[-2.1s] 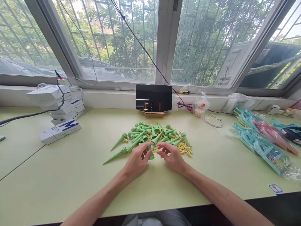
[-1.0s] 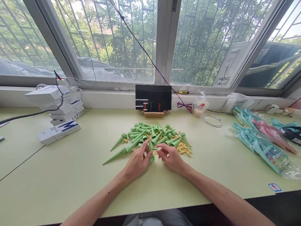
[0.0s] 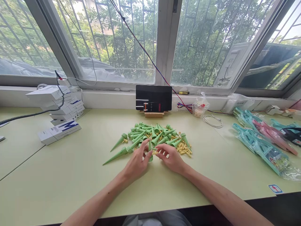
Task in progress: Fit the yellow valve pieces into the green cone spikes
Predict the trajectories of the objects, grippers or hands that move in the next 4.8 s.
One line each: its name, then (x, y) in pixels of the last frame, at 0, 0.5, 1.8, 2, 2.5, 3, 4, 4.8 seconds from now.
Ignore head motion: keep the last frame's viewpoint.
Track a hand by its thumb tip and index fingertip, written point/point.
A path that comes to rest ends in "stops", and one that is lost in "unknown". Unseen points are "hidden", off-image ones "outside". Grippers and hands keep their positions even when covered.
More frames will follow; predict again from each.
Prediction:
left hand: (151, 151)/(152, 140) (151, 151)/(152, 141) (151, 151)/(152, 141) (152, 150)/(152, 141) (154, 155)/(154, 141) (154, 155)/(156, 144) (155, 152)/(154, 149) (157, 154)/(156, 157)

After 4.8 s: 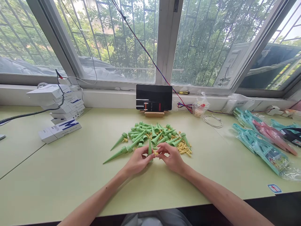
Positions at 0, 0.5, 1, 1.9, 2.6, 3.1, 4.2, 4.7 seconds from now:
right hand: (156, 155)/(157, 149) (156, 156)/(156, 153) (158, 157)/(157, 156) (157, 156)/(157, 152) (156, 155)/(156, 148) (156, 154)/(157, 147) (156, 155)/(157, 154) (156, 157)/(157, 155)

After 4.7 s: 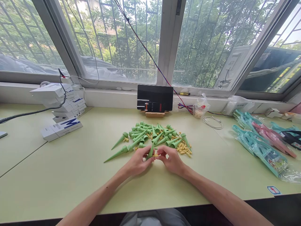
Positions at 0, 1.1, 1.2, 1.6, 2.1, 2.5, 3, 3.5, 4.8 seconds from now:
left hand: (156, 157)/(155, 158) (155, 157)/(154, 159) (154, 157)/(154, 159) (154, 157)/(153, 160) (154, 158)/(152, 160) (154, 158)/(152, 160) (153, 158)/(152, 161) (153, 158)/(153, 160) (153, 152)/(156, 150)
right hand: (156, 157)/(157, 155) (157, 157)/(160, 157) (157, 157)/(160, 156) (156, 157)/(159, 155) (155, 157)/(159, 156) (155, 157)/(159, 156) (155, 157)/(159, 156) (155, 157)/(159, 156) (158, 149)/(158, 150)

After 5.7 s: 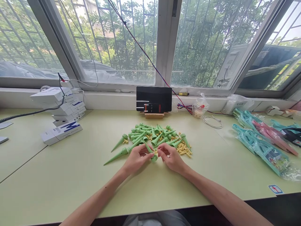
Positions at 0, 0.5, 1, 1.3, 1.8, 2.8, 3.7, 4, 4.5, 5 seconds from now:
green cone spike: (151, 152) (155, 155) (155, 163) (153, 164) (155, 164) (163, 150) (161, 149) (155, 153) (132, 135) (117, 135)
yellow valve piece: (156, 154) (159, 153) (159, 161) (157, 163) (161, 164) hidden hidden hidden hidden (121, 134)
left hand: (156, 154)/(154, 152) (149, 145)/(146, 143) (147, 146)/(146, 147) (148, 147)/(147, 149) (153, 155)/(155, 155) (145, 151)/(150, 149) (149, 152)/(152, 151) (155, 158)/(157, 155) (135, 138)/(135, 138) (122, 138)/(120, 140)
right hand: (158, 151)/(158, 152) (160, 149)/(161, 154) (158, 156)/(161, 160) (159, 159)/(161, 163) (156, 155)/(156, 151) (165, 145)/(166, 139) (161, 150)/(161, 147) (159, 154)/(157, 154) (163, 150)/(160, 148) (161, 151)/(159, 152)

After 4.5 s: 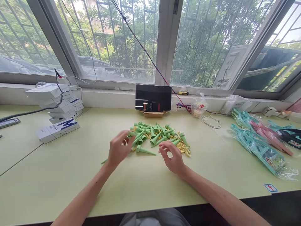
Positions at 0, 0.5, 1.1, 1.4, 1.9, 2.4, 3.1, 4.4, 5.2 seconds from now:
green cone spike: (131, 134) (116, 133) stops
green cone spike: (145, 151) (145, 151) (146, 151) (147, 152) (148, 151) (152, 152) (153, 155) (146, 144) (147, 144)
left hand: (134, 137)/(134, 137) (121, 137)/(118, 138) (141, 149)/(144, 148) (144, 153)/(148, 152) (149, 153)/(150, 152) (152, 158)/(154, 157) (153, 162)/(155, 163) (149, 151)/(144, 149) (149, 150)/(144, 149)
right hand: (162, 150)/(159, 147) (160, 150)/(157, 151) (155, 158)/(150, 155) (157, 157)/(149, 155) (157, 150)/(154, 150) (162, 145)/(160, 145) (161, 146)/(159, 147) (178, 134)/(177, 134) (180, 145)/(178, 143)

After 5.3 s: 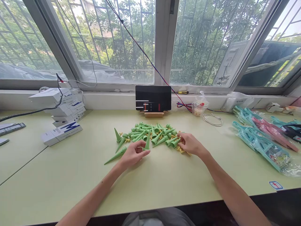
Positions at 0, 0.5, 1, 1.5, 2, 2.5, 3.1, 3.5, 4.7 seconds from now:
green cone spike: (148, 144) (148, 144) (148, 144) (149, 144) (151, 149) (150, 147) (150, 147) (151, 147) (152, 149)
yellow valve piece: hidden hidden hidden (165, 153) (160, 155) (160, 149) (158, 148) (157, 150) (157, 151)
left hand: (151, 150)/(146, 149) (151, 151)/(146, 149) (151, 150)/(146, 149) (153, 152)/(148, 152) (155, 155)/(151, 153) (155, 153)/(150, 152) (154, 152)/(151, 151) (155, 153)/(152, 152) (155, 155)/(153, 153)
right hand: (181, 144)/(177, 140) (179, 143)/(174, 136) (175, 141)/(172, 138) (165, 148)/(162, 146) (161, 152)/(158, 150) (162, 147)/(160, 145) (160, 149)/(160, 143) (159, 150)/(159, 144) (157, 153)/(156, 146)

